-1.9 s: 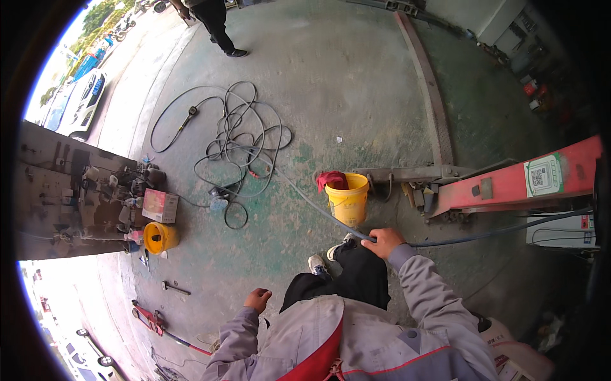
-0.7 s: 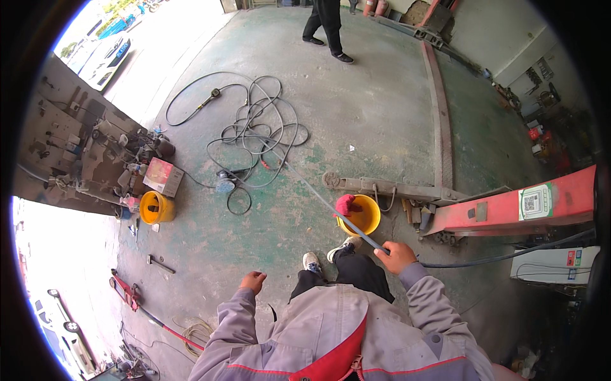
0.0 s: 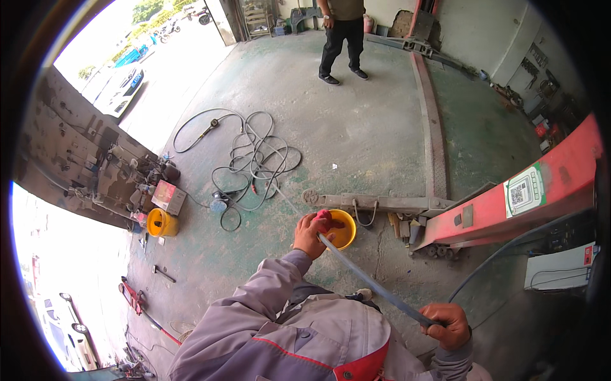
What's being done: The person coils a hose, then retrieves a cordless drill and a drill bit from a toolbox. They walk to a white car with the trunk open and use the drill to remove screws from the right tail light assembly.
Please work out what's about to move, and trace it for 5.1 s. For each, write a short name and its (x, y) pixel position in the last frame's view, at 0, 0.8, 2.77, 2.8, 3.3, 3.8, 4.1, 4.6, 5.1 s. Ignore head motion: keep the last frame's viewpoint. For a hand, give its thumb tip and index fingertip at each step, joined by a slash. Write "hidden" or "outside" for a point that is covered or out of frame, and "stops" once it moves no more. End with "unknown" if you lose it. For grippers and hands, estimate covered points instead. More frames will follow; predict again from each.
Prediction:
long grey-blue air hose: (368, 279) (438, 123) (572, 206) (575, 204) hidden (579, 189) (582, 202) (543, 174) (518, 227)
left hand: (331, 237)/(324, 221) (481, 70)/(482, 68) unknown
right hand: (429, 331)/(428, 330) (490, 266)/(484, 273) (535, 294)/(523, 303) (526, 299)/(514, 308) (549, 279)/(541, 285) (539, 267)/(531, 276) (581, 233)/(574, 238) (573, 222)/(565, 231) (507, 269)/(512, 245)

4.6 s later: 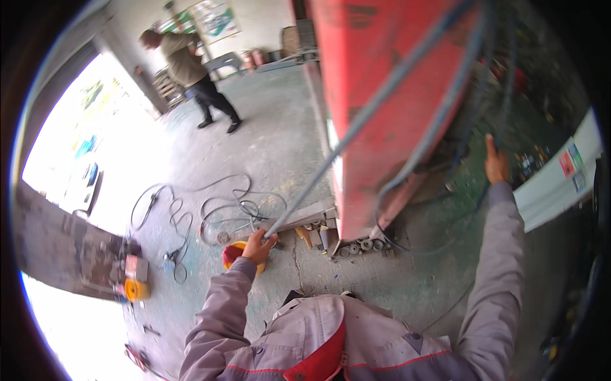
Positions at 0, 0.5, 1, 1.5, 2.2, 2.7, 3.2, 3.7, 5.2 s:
long grey-blue air hose: (368, 114) (344, 199) (227, 224) (260, 197) (352, 230) (396, 245) outside (490, 3) (363, 111)
left hand: (278, 236)/(271, 239) (301, 250)/(298, 249) (196, 193)/(197, 205) (246, 164)/(259, 159) (290, 221)/(278, 222) (315, 227)/(313, 214) (277, 103)/(284, 129) outside (300, 253)/(292, 259)
right hand: (488, 139)/(488, 157) (283, 262)/(269, 233) (270, 246)/(283, 247) (204, 230)/(250, 198) (407, 327)/(442, 308) (446, 286)/(488, 282) (564, 92)/(559, 118) (485, 220)/(476, 229) (448, 223)/(462, 209)

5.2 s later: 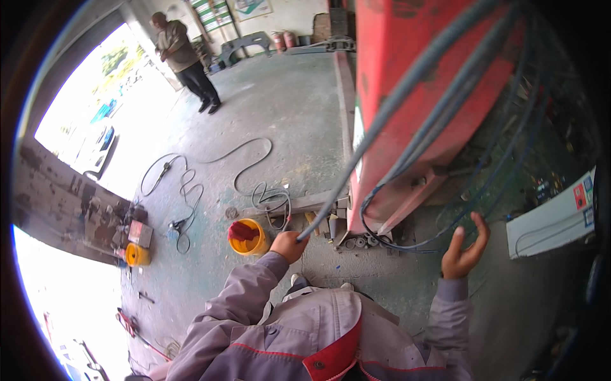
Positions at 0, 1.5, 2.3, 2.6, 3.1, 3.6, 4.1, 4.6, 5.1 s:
long grey-blue air hose: (391, 105) (330, 221) (322, 247) (367, 190) (269, 269) (433, 208) (474, 81) (471, 69) (498, 10)
left hand: (308, 238)/(299, 243) (304, 203)/(301, 207) (302, 253)/(299, 236) (273, 209)/(268, 223) (189, 247)/(190, 246) (286, 215)/(283, 214) (218, 130)/(240, 141) outside/(352, 2) unknown
right hand: (461, 230)/(476, 218) (367, 308)/(356, 312) (313, 263)/(340, 264) (391, 266)/(430, 260) (381, 291)/(397, 289) unknown

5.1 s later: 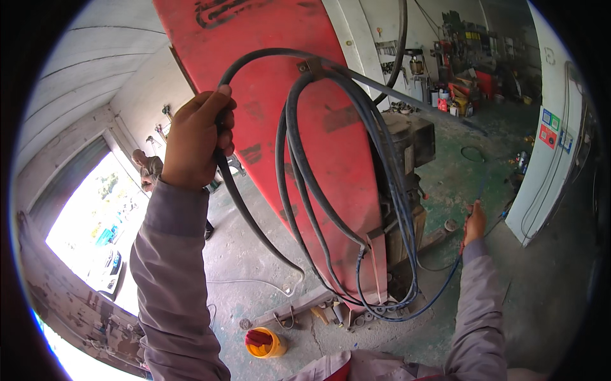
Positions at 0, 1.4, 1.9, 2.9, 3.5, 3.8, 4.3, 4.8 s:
long grey-blue air hose: (329, 81) (260, 172) (260, 129) (311, 215) (333, 204) (305, 182) (294, 218) (307, 186)
left hand: (226, 85)/(233, 106) (173, 331)/(179, 331) (161, 335)/(155, 345) outside outside outside outside (253, 374)/(261, 377)
right hand: (479, 201)/(467, 209) (468, 280)/(468, 292) (452, 300)/(456, 313) (429, 268)/(432, 276) (410, 282)/(419, 271) (398, 272)/(422, 247) (351, 258)/(360, 273) (295, 250)/(316, 263)

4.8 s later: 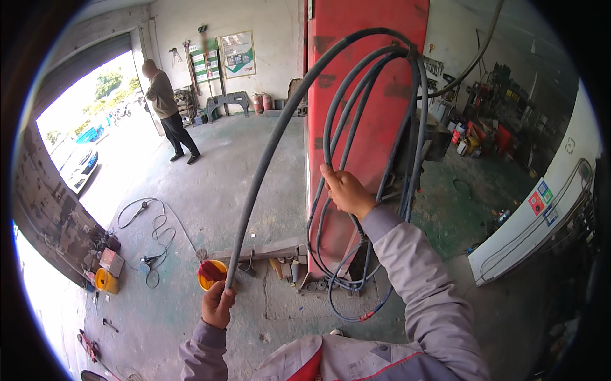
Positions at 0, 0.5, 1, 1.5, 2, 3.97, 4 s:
long grey-blue air hose: (358, 124) (340, 187) (306, 290) (377, 168) (332, 218) (365, 164) (366, 163)
left hand: (227, 288)/(232, 295) (277, 311)/(275, 319) (235, 345)/(230, 349) (214, 322)/(212, 321) (189, 238)/(175, 249) (333, 85)/(327, 109) (342, 84)/(334, 107)
right hand: (324, 171)/(333, 191) (290, 288)/(252, 273) (302, 310)/(303, 290) (234, 339)/(243, 328) (279, 315)/(287, 310) (481, 156)/(480, 173) (476, 171)/(476, 189)

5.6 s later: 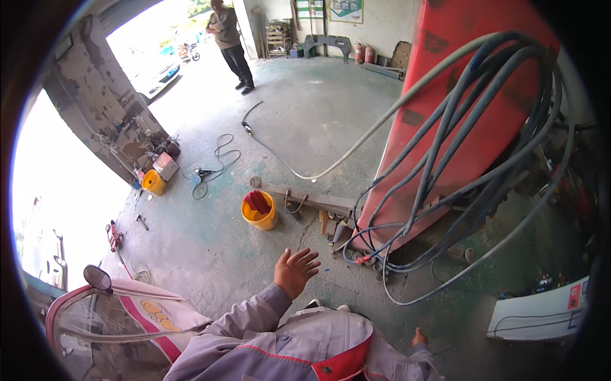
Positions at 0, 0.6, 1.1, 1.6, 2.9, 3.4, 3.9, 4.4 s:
left hand: (291, 246)/(313, 246) (443, 294)/(443, 300) (419, 261)/(415, 272) (455, 278)/(446, 281) (523, 196)/(520, 195) (538, 209)/(535, 209) (548, 211)/(545, 210) (566, 219)/(564, 217)
right hand: (416, 326)/(417, 335) (427, 349)/(418, 352) outside (505, 322)/(500, 327) (525, 291)/(523, 296) (548, 274)/(546, 277) (554, 271)/(551, 275) (559, 266)/(557, 267)

